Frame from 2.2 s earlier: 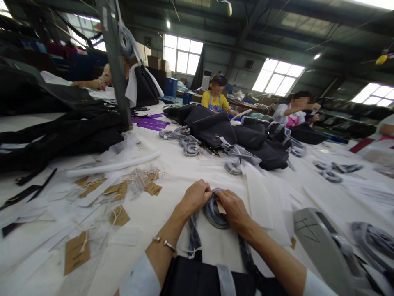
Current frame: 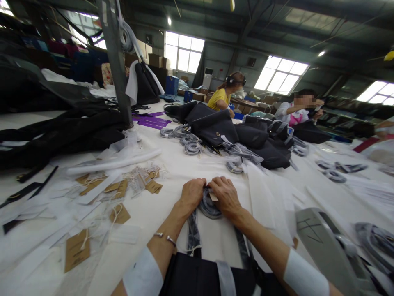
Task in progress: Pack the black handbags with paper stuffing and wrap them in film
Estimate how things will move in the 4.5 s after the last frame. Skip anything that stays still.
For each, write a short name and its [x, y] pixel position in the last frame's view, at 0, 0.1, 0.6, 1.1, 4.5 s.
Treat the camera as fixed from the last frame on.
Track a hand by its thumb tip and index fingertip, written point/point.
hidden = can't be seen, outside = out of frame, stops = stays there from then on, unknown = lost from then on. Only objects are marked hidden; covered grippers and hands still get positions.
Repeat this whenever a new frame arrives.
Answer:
black handbag: [220, 276] [221, 280] [220, 279] [218, 275] outside
coiled strap in plastic film: [211, 203] [213, 201] [212, 198] [213, 202] outside
small white paper strip: [213, 196] [214, 192] [209, 182] [221, 194] hidden
left hand: [202, 185]/[205, 187] [203, 186]/[206, 187] [202, 185]/[208, 185] [213, 186]/[211, 179] outside/[222, 287]
right hand: [215, 192]/[210, 188] [215, 191]/[211, 187] [211, 190]/[209, 186] [216, 187]/[213, 186] outside

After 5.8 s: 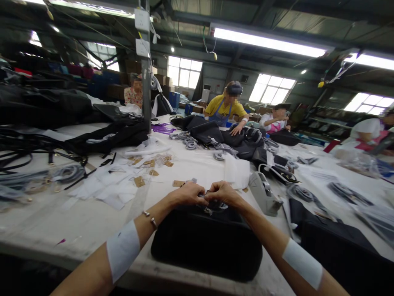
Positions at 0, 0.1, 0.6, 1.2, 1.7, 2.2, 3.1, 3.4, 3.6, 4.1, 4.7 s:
black handbag: [207, 234] [207, 235] [208, 235] [208, 234] [209, 235] [209, 234] [210, 233] [208, 234] [208, 232] [203, 231] [206, 226]
coiled strap in plastic film: [217, 204] [218, 204] [219, 204] [220, 203] [221, 203] [220, 199] [210, 200] [209, 202] [208, 202] [207, 203] [212, 187]
small white paper strip: hidden hidden [207, 203] [208, 202] [209, 201] [209, 198] hidden hidden hidden hidden [204, 187]
left hand: [206, 205]/[201, 202] [207, 205]/[202, 203] [209, 206]/[205, 203] [206, 204]/[207, 198] [208, 204]/[208, 197] [207, 201]/[208, 194] [207, 196]/[202, 187] [207, 193]/[201, 186] [204, 185]/[200, 187] [205, 187]/[201, 186] [205, 185]/[198, 182]
right hand: [205, 199]/[210, 197] [206, 200]/[211, 197] [212, 201]/[209, 201] [212, 199]/[210, 200] [210, 196]/[212, 198] [205, 189]/[211, 192] [208, 188]/[207, 192] [209, 194]/[203, 187] [208, 192]/[202, 186] [210, 194]/[203, 188] [276, 191]/[276, 197]

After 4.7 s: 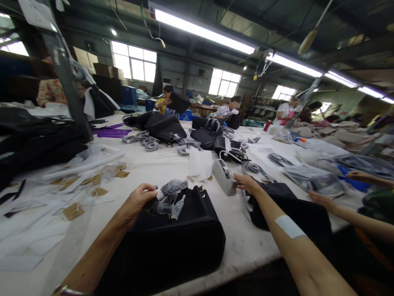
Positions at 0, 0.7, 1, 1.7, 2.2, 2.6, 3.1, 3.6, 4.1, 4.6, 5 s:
black handbag: [169, 237] [172, 237] [171, 238] [170, 240] [168, 244] [170, 243] [169, 243] [170, 236] [169, 235] [166, 246] [170, 246]
coiled strap in plastic film: [172, 190] [174, 189] [173, 188] [172, 188] [167, 197] [169, 197] [171, 189] [160, 174] stops
left hand: [160, 192]/[153, 191] [159, 190]/[153, 190] [160, 190]/[153, 189] [158, 191]/[153, 188] [163, 193]/[157, 189] [164, 197]/[160, 192] [160, 189]/[156, 184] [141, 169]/[138, 160] [134, 211]/[139, 212] [127, 230]/[128, 235] [156, 216]/[174, 210]
right hand: [233, 174]/[234, 179] [230, 175]/[230, 177] [232, 182]/[233, 185] [227, 190]/[228, 192] [162, 192]/[170, 190] [166, 193]/[172, 194] [174, 195]/[180, 189] [173, 163]/[171, 150] [191, 227]/[189, 218] [185, 221]/[190, 235] [177, 225]/[172, 217]

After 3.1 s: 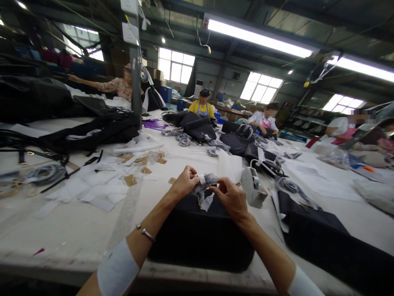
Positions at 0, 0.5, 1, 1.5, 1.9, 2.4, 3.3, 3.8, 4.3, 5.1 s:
coiled strap in plastic film: [209, 182] [199, 169] stops
left hand: [200, 179]/[196, 174] [184, 158]/[181, 150] [176, 191]/[177, 194] [173, 204]/[172, 208] [190, 202]/[205, 201] [191, 199]/[204, 199] [173, 188]/[172, 191] [173, 191]/[171, 188] [175, 201]/[167, 205] [160, 197]/[162, 201]
right hand: [211, 187]/[216, 183] [210, 159]/[210, 147] [226, 220]/[221, 212] [221, 212]/[223, 226] [208, 215]/[202, 206] [215, 205]/[213, 208] [195, 189]/[195, 192] [194, 194]/[193, 187] [238, 210]/[228, 208] [240, 213]/[231, 221]

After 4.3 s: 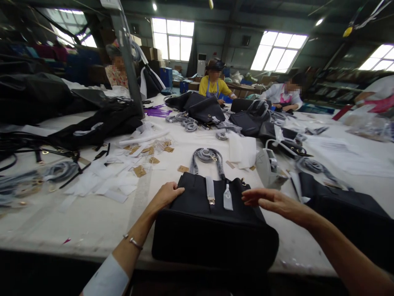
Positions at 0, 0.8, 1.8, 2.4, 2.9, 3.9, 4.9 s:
left hand: [185, 190]/[177, 194] [168, 189]/[171, 191] [246, 250]/[253, 253] [252, 242]/[252, 236] [239, 196]/[239, 196] [240, 195]/[235, 198] [233, 186]/[237, 192]
right hand: [257, 201]/[243, 196] [258, 201]/[246, 208] [257, 206]/[259, 218] [240, 207]/[240, 206] [254, 193]/[252, 200] [243, 191]/[238, 188] [241, 201]/[247, 203]

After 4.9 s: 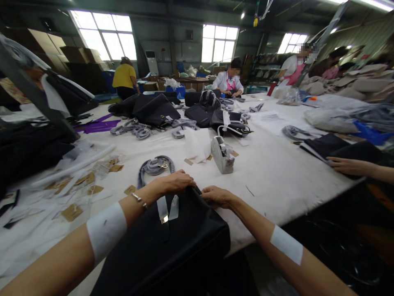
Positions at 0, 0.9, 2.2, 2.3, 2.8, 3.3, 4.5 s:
black handbag: [169, 240] [176, 234] [177, 234] [178, 234] [183, 238] [181, 240] [182, 230]
left hand: [187, 188]/[192, 192] [191, 194]/[195, 198] [206, 191]/[206, 188] [202, 190]/[205, 186] [213, 196]/[212, 183] [193, 237]/[184, 222] [132, 211]/[132, 215]
right hand: [197, 199]/[204, 198] [206, 207]/[209, 213] [212, 210]/[204, 201] [214, 206]/[206, 202] [210, 209]/[216, 208] [205, 202]/[213, 206] [191, 202]/[188, 193]

